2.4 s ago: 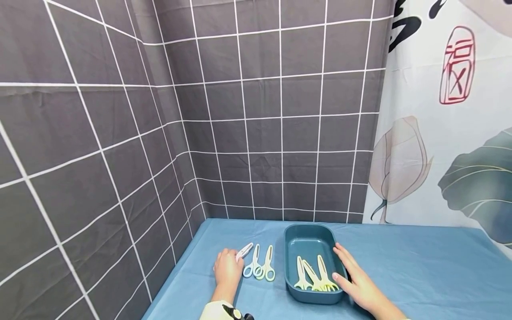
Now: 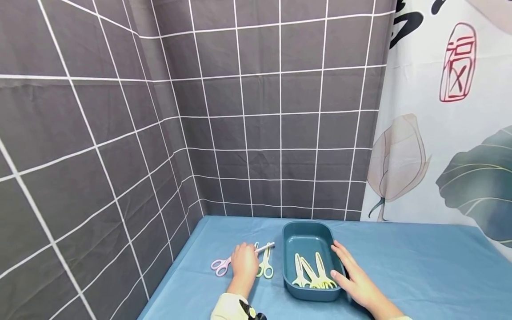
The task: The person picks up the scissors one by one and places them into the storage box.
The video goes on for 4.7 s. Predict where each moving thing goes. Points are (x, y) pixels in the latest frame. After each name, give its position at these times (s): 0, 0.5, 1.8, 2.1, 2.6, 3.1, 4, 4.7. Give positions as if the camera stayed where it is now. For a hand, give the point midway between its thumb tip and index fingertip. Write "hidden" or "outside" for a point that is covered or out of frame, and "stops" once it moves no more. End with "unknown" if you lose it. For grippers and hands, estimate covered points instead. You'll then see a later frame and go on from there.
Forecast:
pale pink scissors: (259, 250) (260, 242) (292, 244) (305, 249) (314, 262) (312, 267) stops
left hand: (258, 256) (264, 246) (296, 241) (310, 243) (317, 252) (319, 265) (311, 273) (311, 271)

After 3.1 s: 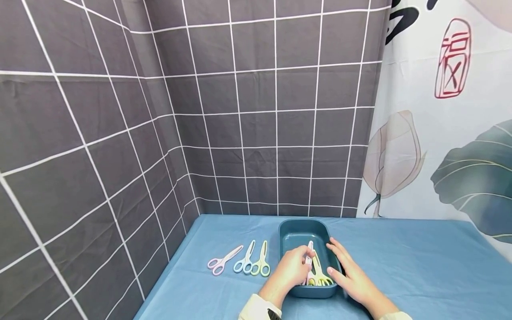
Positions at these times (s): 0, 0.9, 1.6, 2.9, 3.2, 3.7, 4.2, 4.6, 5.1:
left hand: (316, 263) (307, 271) (308, 269) (274, 236) (266, 238) (258, 245) (255, 249) (251, 248) (245, 249)

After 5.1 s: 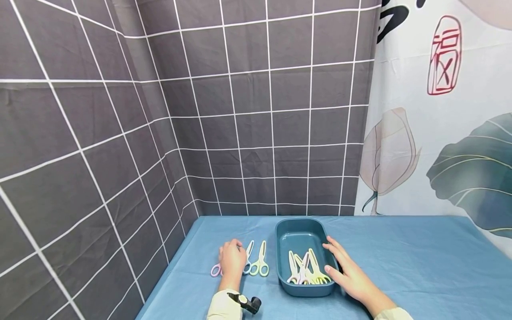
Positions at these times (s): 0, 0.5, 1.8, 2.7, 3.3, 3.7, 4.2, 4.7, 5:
pink and purple scissors: (220, 266) (216, 268) (233, 250) (235, 251) (248, 242) (260, 239) (274, 241) (284, 242) (295, 249)
left hand: (243, 249) (238, 251) (236, 251) (236, 236) (249, 230) (260, 227) (274, 229) (283, 230) (294, 237)

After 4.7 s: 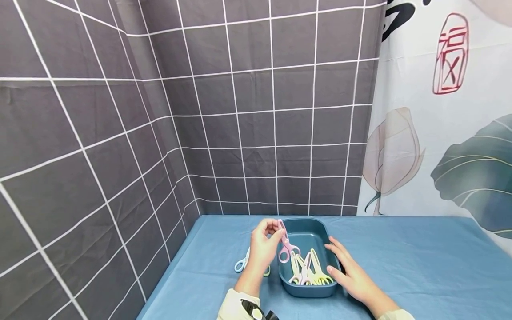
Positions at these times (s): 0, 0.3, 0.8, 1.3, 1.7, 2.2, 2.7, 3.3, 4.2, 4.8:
pink and purple scissors: (286, 243) (297, 250) (303, 264) (303, 263) (294, 260) (294, 259) (293, 267) stops
left hand: (285, 230) (296, 237) (306, 250) (306, 253) (308, 272) (308, 274) (299, 249) (254, 230) (251, 256) (250, 257)

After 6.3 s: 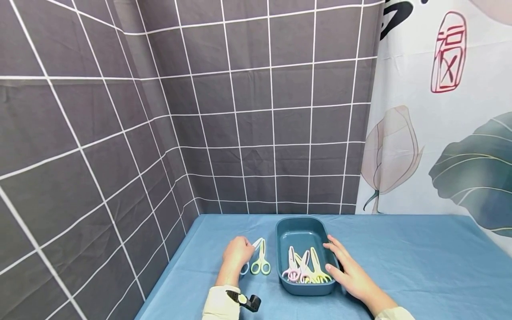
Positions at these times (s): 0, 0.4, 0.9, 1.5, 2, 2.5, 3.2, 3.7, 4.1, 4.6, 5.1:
light blue scissors: (252, 248) (257, 245) (260, 245) (261, 245) (262, 245) (265, 245) (270, 245) (273, 244) (278, 244) (289, 245) (298, 256)
left hand: (251, 252) (257, 249) (260, 246) (262, 245) (264, 244) (266, 243) (271, 240) (276, 239) (280, 238) (291, 241) (299, 250)

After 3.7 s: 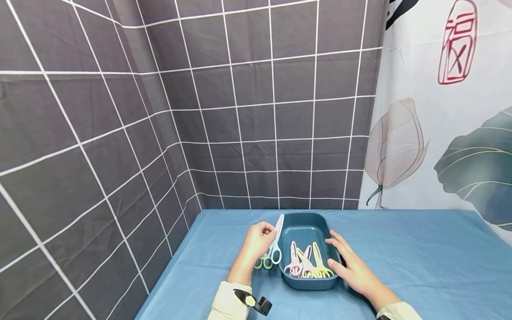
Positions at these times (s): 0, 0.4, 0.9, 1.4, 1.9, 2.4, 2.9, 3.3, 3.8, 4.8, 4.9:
light blue scissors: (275, 240) (280, 239) (291, 241) (300, 251) (302, 255) (302, 258) (304, 262) (313, 260) stops
left hand: (278, 235) (282, 234) (293, 237) (301, 246) (302, 252) (303, 253) (303, 257) (303, 260) (306, 257) (259, 236) (256, 238)

